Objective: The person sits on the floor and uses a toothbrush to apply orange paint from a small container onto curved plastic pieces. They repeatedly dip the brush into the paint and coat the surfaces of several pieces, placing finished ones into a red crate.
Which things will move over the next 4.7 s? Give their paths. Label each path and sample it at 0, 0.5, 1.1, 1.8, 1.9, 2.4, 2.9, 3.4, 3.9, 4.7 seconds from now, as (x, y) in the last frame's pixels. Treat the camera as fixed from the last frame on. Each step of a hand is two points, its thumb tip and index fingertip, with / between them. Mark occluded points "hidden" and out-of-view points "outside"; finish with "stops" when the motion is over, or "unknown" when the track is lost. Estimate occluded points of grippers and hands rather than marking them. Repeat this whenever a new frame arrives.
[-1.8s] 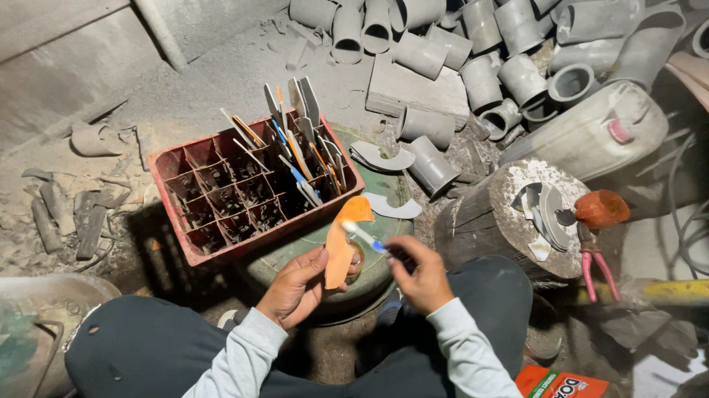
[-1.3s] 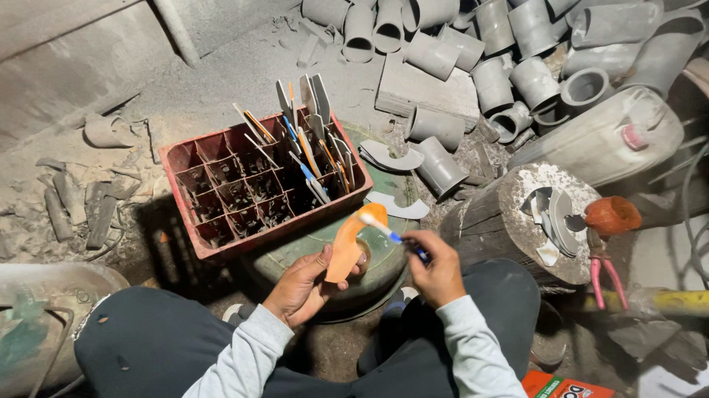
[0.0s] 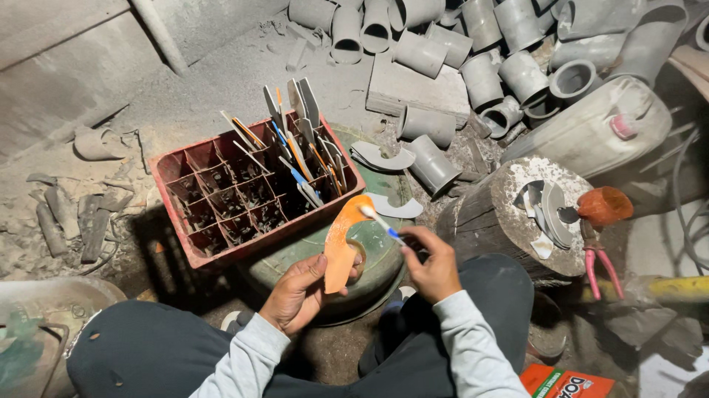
blue and white toothbrush: (389, 229) (406, 218) (407, 223) (367, 252) (373, 253) (387, 289) (389, 240) (380, 260) (404, 228) (367, 255)
orange curved plastic piece: (338, 241) (331, 234) (341, 241) (336, 226) (336, 227) (332, 227) (339, 247) (349, 249) (362, 260) (334, 236)
left hand: (320, 256)/(348, 257) (313, 251)/(341, 256) (322, 260)/(348, 259) (316, 273)/(321, 246) (319, 274)/(323, 247) (315, 270)/(309, 238) (316, 276)/(314, 247) (324, 280)/(320, 245) (328, 289)/(332, 253) (307, 267)/(304, 234)
right hand: (403, 248)/(402, 233) (418, 237)/(420, 222) (421, 245)/(420, 230) (385, 269)/(385, 251) (392, 269)/(393, 251) (405, 295)/(402, 276) (410, 260)/(402, 243) (416, 269)/(400, 252) (434, 241)/(420, 229) (392, 270)/(384, 248)

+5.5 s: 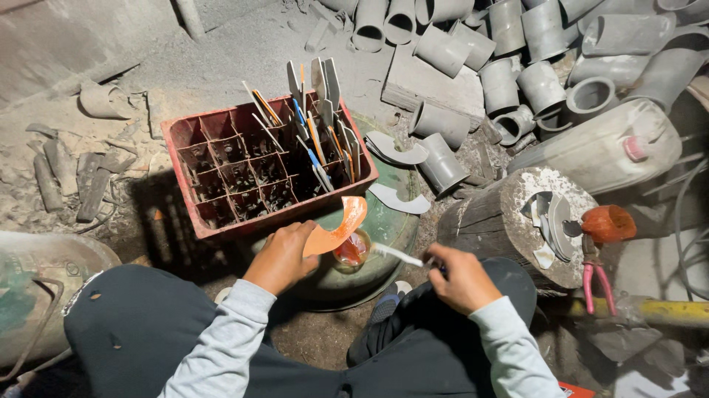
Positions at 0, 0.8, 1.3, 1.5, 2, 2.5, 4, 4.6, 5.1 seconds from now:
blue and white toothbrush: (408, 259) (419, 224) (429, 235) (432, 241) (408, 251) (409, 235) (448, 206) (374, 249) (401, 210)
orange curved plastic piece: (341, 231) (366, 245) (371, 249) (373, 247) (371, 247) (372, 250) (375, 229) (328, 216) (363, 244)
left hand: (313, 256)/(314, 223) (327, 266)/(335, 231) (331, 272)/(341, 233) (333, 272)/(342, 233) (334, 269)/(342, 231) (334, 273)/(343, 234) (346, 260)/(344, 222) (360, 248)/(362, 232) (352, 260)/(347, 221)
right hand: (430, 269)/(422, 257) (450, 241)/(439, 223) (457, 254)/(446, 236) (462, 258)/(449, 241) (442, 262)/(431, 242) (442, 252)/(432, 234) (463, 230)/(458, 214) (378, 259)/(380, 250) (404, 239)/(408, 244)

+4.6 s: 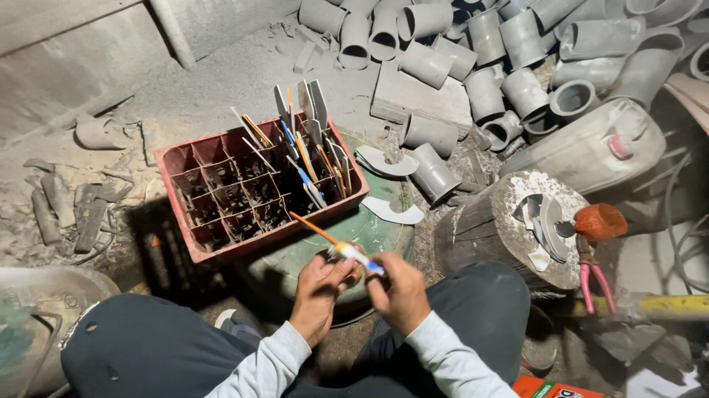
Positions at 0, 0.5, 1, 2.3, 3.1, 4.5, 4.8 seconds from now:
blue and white toothbrush: (367, 262) (392, 220) (381, 218) (393, 278) (360, 255) (372, 289) (364, 253)
orange curved plastic piece: (320, 232) (356, 257) (347, 255) (316, 233) (331, 239) (317, 237) (320, 241)
left hand: (353, 261)/(355, 245) (346, 274)/(338, 236) (338, 266)/(330, 246) (308, 249)/(297, 230) (325, 256)/(312, 239) (306, 252)/(297, 240) (310, 255)/(302, 247)
right hand: (371, 272)/(373, 262) (396, 249)/(401, 254) (387, 244)/(389, 253) (409, 277)/(408, 268) (381, 265)/(378, 252) (391, 292)/(390, 284) (388, 263)/(387, 253)

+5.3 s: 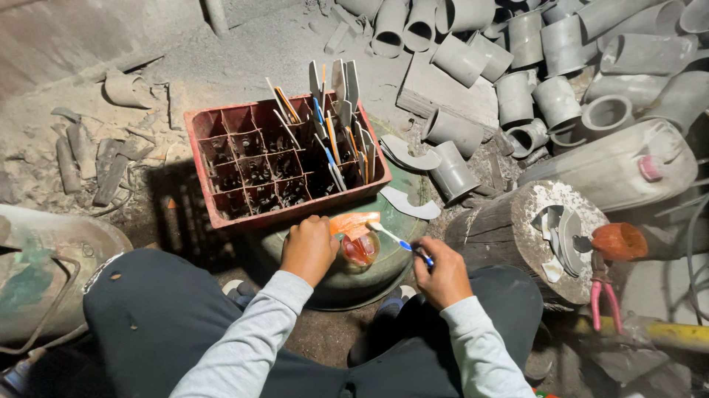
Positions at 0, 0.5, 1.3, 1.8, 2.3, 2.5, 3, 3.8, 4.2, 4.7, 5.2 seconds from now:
blue and white toothbrush: (400, 241) (404, 236) (413, 235) (423, 230) (394, 241) (403, 250) (433, 225) (434, 229) (445, 233) (445, 226) (426, 245)
orange curved plastic piece: (345, 223) (347, 223) (353, 227) (356, 224) (351, 225) (349, 224) (350, 233) (386, 278) (383, 273) (385, 273) (387, 277)
left hand: (333, 240)/(324, 232) (334, 241)/(327, 228) (344, 243)/(334, 227) (343, 241)/(335, 223) (341, 242)/(331, 232) (338, 242)/(329, 231) (345, 248)/(335, 239) (373, 282)/(391, 285) (373, 275)/(389, 280) (371, 276)/(391, 282) (374, 278)/(393, 285)
right hand: (409, 258)/(408, 246) (421, 249)/(419, 239) (426, 248)/(425, 239) (435, 247)/(435, 239) (416, 257)/(414, 243) (419, 260)/(416, 248) (447, 237)/(449, 227) (446, 247)/(440, 236) (481, 249)/(474, 231) (463, 250)/(454, 239) (454, 261)/(439, 247)

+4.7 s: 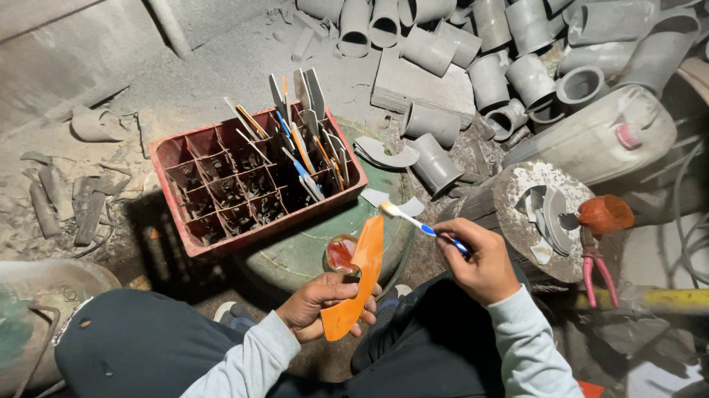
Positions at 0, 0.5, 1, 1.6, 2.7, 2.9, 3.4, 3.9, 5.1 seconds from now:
blue and white toothbrush: (420, 224) (404, 245) (404, 240) (409, 261) (404, 259) (409, 237) (407, 210) (391, 148) (329, 220)
orange curved plastic piece: (366, 279) (368, 282) (373, 286) (358, 275) (369, 288) (369, 290) (342, 262) (297, 203) (316, 306)
left hand: (350, 284)/(373, 286) (353, 286)/(376, 289) (358, 293)/(380, 298) (349, 283)/(373, 285) (355, 295)/(376, 300) (356, 297)/(378, 303) (335, 275)/(352, 267) (292, 219)/(317, 201) (304, 287)/(343, 271)
right hand: (441, 247)/(431, 236) (433, 258)/(416, 246) (428, 248)/(418, 239) (434, 267)/(422, 258) (429, 263)/(417, 254) (431, 244)/(423, 236) (421, 224)/(420, 217) (365, 190)/(357, 164) (310, 313)/(278, 277)

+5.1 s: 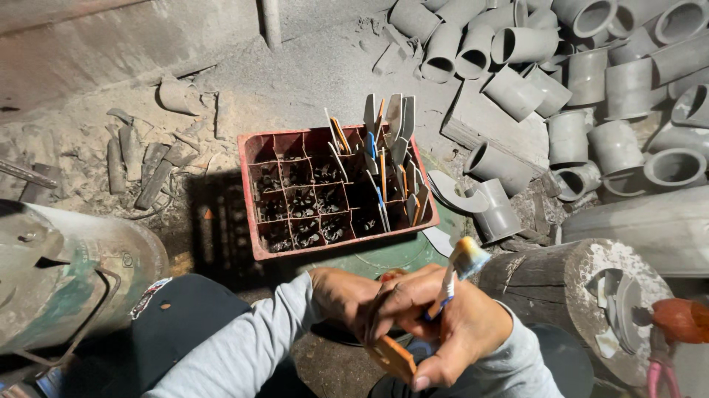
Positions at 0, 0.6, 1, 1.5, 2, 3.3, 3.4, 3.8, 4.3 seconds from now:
blue and white toothbrush: (449, 285) (363, 85) (339, 121) (348, 111) (569, 224) (509, 238) (502, 246) (470, 249) (445, 272)
orange curved plastic piece: (392, 355) (348, 129) (346, 151) (348, 144) stops
white curved plastic piece: (439, 240) (439, 240) (439, 240) (439, 240) (439, 240) (432, 268) (424, 287) (397, 308) (375, 262)
left hand: (383, 331)/(419, 321) (259, 144)/(271, 133) (269, 143)/(278, 135) (281, 147)/(289, 136) (423, 273)/(432, 261) (443, 318)/(439, 287) (443, 326)/(434, 296) (406, 317)/(429, 315) (377, 275)/(389, 275)
right hand: (420, 385)/(379, 327) (346, 133)/(347, 116) (350, 160)/(340, 136) (359, 146)/(349, 120) (530, 237)/(529, 221) (487, 259)/(483, 268) (481, 269)/(476, 275) (452, 274)/(446, 275) (457, 292)/(464, 279)

